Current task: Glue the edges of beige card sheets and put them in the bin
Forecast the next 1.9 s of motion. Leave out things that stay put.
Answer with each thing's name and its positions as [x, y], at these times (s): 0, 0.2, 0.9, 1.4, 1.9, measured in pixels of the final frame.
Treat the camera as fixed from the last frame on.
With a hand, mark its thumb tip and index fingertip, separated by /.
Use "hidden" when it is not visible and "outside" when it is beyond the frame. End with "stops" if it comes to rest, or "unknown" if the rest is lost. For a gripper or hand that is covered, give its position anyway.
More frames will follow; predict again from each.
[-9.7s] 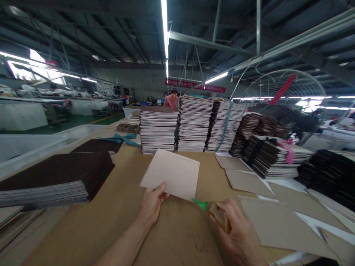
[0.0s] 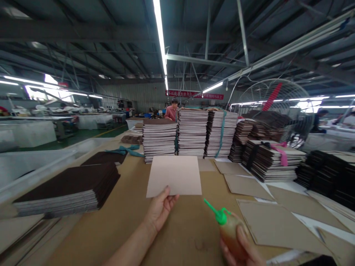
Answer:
beige card sheet: [175, 175] [176, 181] [180, 181] [178, 183] [178, 183]
glue bottle with green nozzle: [231, 231] [222, 217] [176, 201] [173, 208] [174, 206]
left hand: [171, 189]/[170, 187] [172, 197]/[171, 194] [175, 199]/[177, 192] [175, 199]/[177, 197] [175, 198]/[177, 197]
right hand: [236, 226]/[232, 217] [225, 213]/[226, 202] [175, 206]/[176, 195] [173, 212]/[173, 202] [174, 213]/[174, 202]

